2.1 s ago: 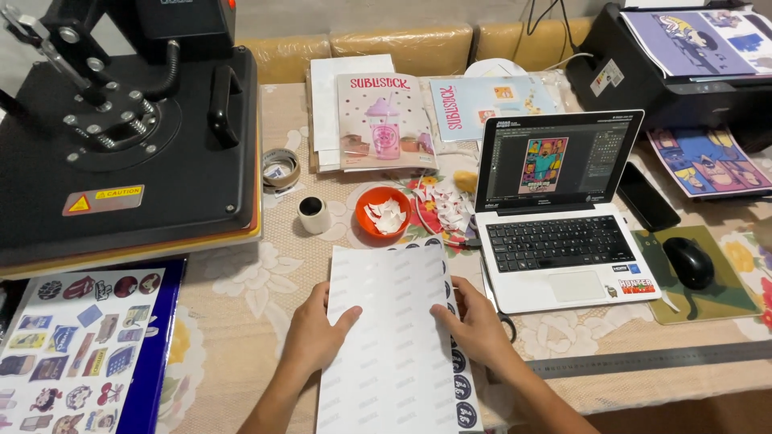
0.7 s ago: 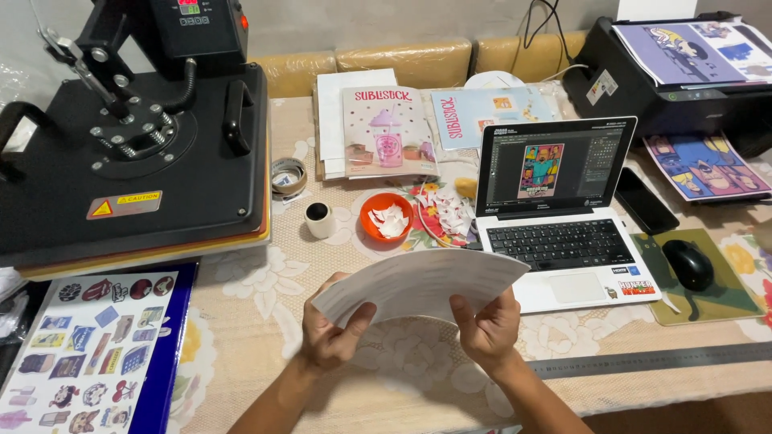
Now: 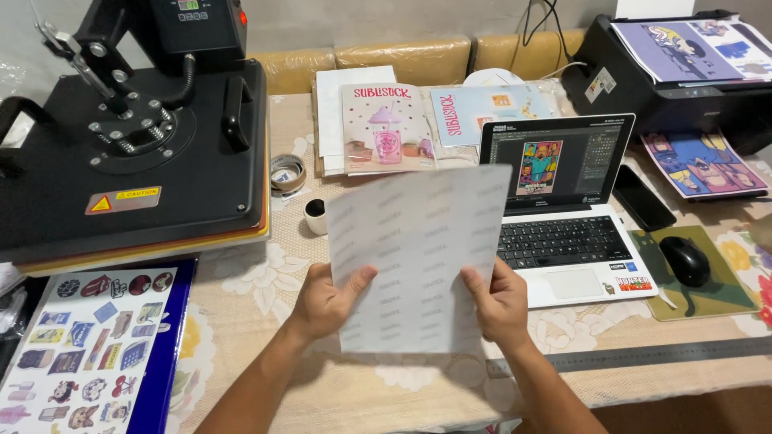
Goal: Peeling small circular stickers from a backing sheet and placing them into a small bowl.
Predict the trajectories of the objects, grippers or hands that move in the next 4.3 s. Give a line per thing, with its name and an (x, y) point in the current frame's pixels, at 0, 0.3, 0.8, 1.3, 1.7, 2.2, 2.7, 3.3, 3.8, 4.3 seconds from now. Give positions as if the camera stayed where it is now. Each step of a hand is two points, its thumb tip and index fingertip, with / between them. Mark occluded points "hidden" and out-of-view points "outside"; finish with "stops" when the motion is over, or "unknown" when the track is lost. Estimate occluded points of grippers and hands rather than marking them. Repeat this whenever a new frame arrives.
stack of white sticker and transfer sheets: (415, 262) (416, 239) (438, 189) (456, 178) (473, 169) (365, 199) (408, 246) (414, 259) (410, 255) (388, 268)
left hand: (377, 263)/(356, 299) (372, 210)/(377, 234) (387, 240)/(382, 218) (376, 291)/(382, 286) (378, 260)/(353, 227) (380, 256)/(371, 233) (382, 268)/(375, 269) (373, 264)/(364, 244) (362, 268)/(366, 272) (343, 259)/(368, 239)
right hand: (470, 267)/(469, 274) (476, 227)/(470, 234) (487, 229)/(484, 224) (504, 225)/(501, 219) (503, 237)/(505, 238) (382, 317)/(399, 269) (464, 241)/(477, 217) (467, 259)/(484, 233) (476, 252)/(487, 236) (603, 214)/(616, 205)

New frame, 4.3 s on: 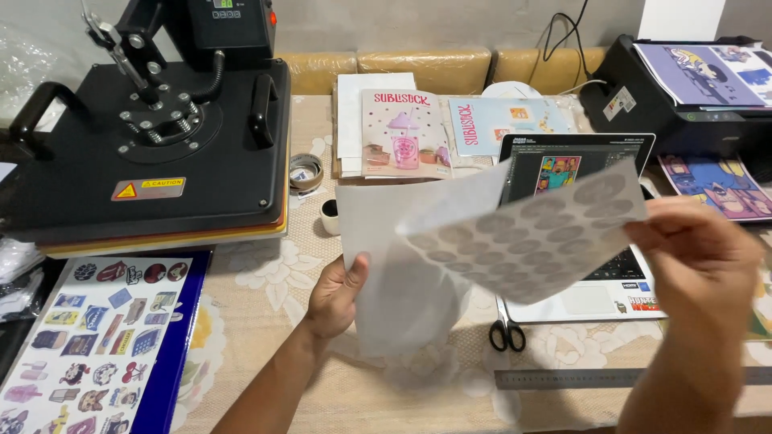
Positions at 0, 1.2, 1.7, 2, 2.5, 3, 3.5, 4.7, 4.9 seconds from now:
stack of white sticker and transfer sheets: (404, 271) (418, 273) (420, 276) (414, 281) (410, 279) (398, 269) (409, 266) (405, 312) (406, 303)
left hand: (362, 260)/(386, 241) (355, 284)/(365, 266) (374, 299)/(378, 280) (374, 305)/(369, 278) (369, 311)/(368, 290) (362, 307)/(358, 281) (370, 299)/(373, 279) (353, 263)/(336, 230) (342, 261)/(320, 226)
right hand: (625, 230)/(639, 221) (452, 299)/(527, 250) (456, 287)/(483, 276) (446, 313)/(478, 276) (432, 314)/(458, 285) (439, 326)/(457, 297) (440, 325)/(451, 292) (433, 262)/(442, 223) (443, 259)/(454, 219)

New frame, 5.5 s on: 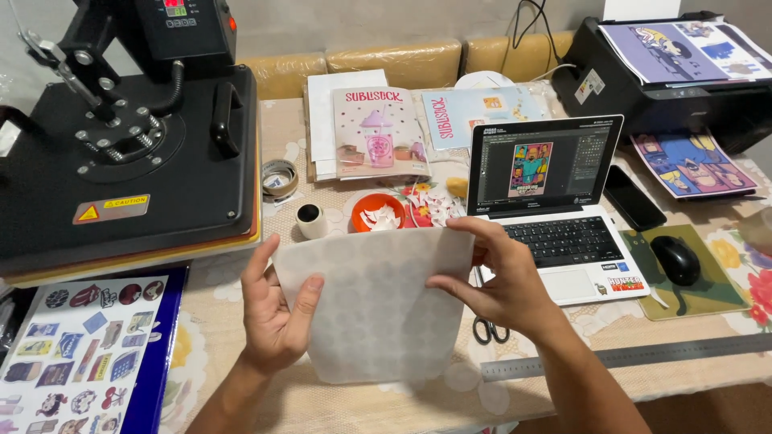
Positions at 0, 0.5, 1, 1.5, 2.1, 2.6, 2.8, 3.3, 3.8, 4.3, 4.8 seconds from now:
stack of white sticker and transfer sheets: (379, 305) (381, 323) (385, 338) (385, 344) stops
small strip of tape: hidden hidden hidden hidden (382, 225) (402, 239) (386, 253) (392, 273) (407, 289) (455, 277) (465, 313)
left hand: (316, 285)/(276, 238) (332, 267)/(307, 228) (342, 280)/(334, 262) (334, 272)/(332, 258) (335, 273)/(329, 257) (383, 263)/(377, 255) (388, 268)/(386, 261) (388, 277)/(396, 276) (401, 289)/(410, 290) (418, 275)/(422, 277) (416, 205)/(421, 212)
right hand: (434, 288)/(451, 224) (419, 270)/(424, 224) (414, 285)/(421, 241) (415, 261)/(413, 233) (389, 215)/(383, 211) (387, 232)/(387, 235) (388, 258)/(386, 260) (397, 274)/(392, 273) (407, 294)/(403, 285) (474, 277)/(465, 278) (473, 306)/(459, 308)

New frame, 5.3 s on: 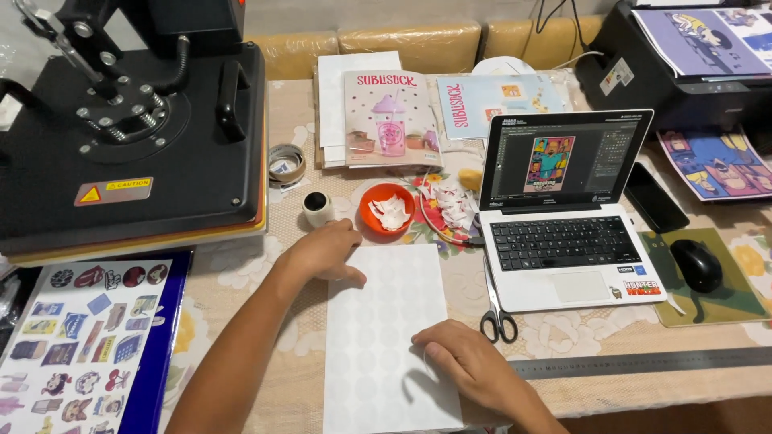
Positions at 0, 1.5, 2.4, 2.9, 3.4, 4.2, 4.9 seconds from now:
stack of white sticker and transfer sheets: (390, 335) (390, 336) (386, 339) (386, 333) (399, 341) (410, 338) (415, 341)
small strip of tape: (427, 359) (422, 377) (414, 359) (415, 359) (440, 228) (410, 237) (412, 246)
left hand: (365, 283)/(349, 257) (381, 281)/(363, 247) (364, 265)/(371, 242) (357, 270)/(364, 264) (377, 276)/(376, 286) (387, 267)/(380, 286) (397, 270)/(382, 293)
right hand: (429, 345)/(415, 343) (424, 359)/(415, 357) (414, 347)/(410, 340) (418, 346)/(411, 341) (452, 219)/(438, 209) (426, 232)/(413, 228) (422, 241)/(414, 244)

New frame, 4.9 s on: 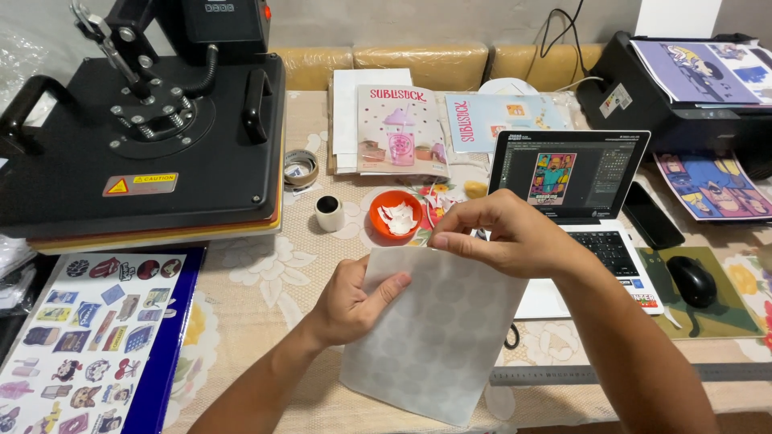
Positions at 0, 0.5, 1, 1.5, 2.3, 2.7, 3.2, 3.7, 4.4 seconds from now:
stack of white sticker and transfer sheets: (428, 333) (433, 336) (420, 327) (411, 283) (391, 340) stops
left hand: (412, 267)/(396, 288) (412, 274)/(395, 297) (409, 263)/(390, 286) (378, 247)/(369, 270) (364, 310)/(338, 261) (358, 312)/(327, 257) (354, 312)/(329, 266) (354, 313)/(331, 270) (384, 248)/(375, 228)
right hand: (437, 240)/(429, 244) (430, 270)/(428, 248) (436, 245)/(421, 222) (474, 267)/(481, 217) (427, 369)/(441, 309) (423, 241)/(418, 227) (393, 218)/(395, 216) (399, 201)/(400, 203) (405, 206)/(410, 190)

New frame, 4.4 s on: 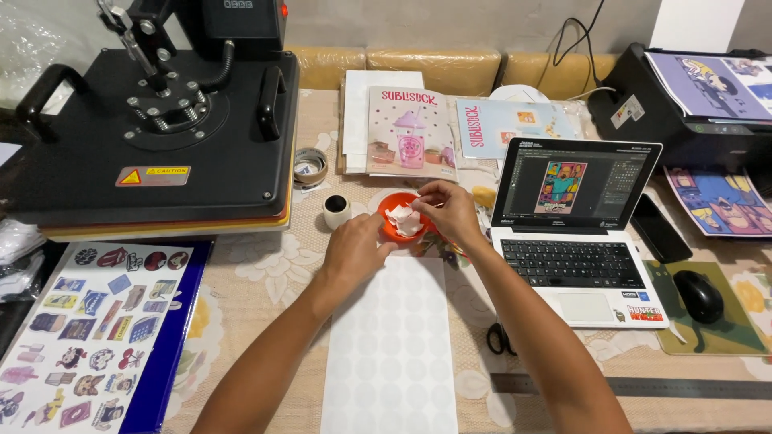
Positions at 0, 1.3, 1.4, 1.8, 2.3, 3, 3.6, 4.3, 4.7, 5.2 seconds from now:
small strip of tape: (413, 207) (433, 229) (434, 231) (436, 236) (393, 226) (423, 244) (431, 258) (451, 271) (447, 287) (466, 252)
left hand: (390, 248)/(383, 228) (431, 234)/(436, 229) (430, 235)/(436, 230) (433, 241)/(438, 237) (386, 222)/(390, 220) (417, 242)/(420, 241) (415, 255)/(415, 246) (398, 290)/(386, 258) (395, 289)/(388, 256) (403, 267)/(401, 255)
right hand: (413, 207)/(419, 191) (434, 237)/(444, 221) (434, 239)/(444, 222) (436, 244)/(454, 231) (484, 206)/(479, 200) (427, 255)/(424, 233) (448, 265)/(440, 256) (460, 273)/(456, 263) (459, 277)/(450, 281) (470, 261)/(472, 247)

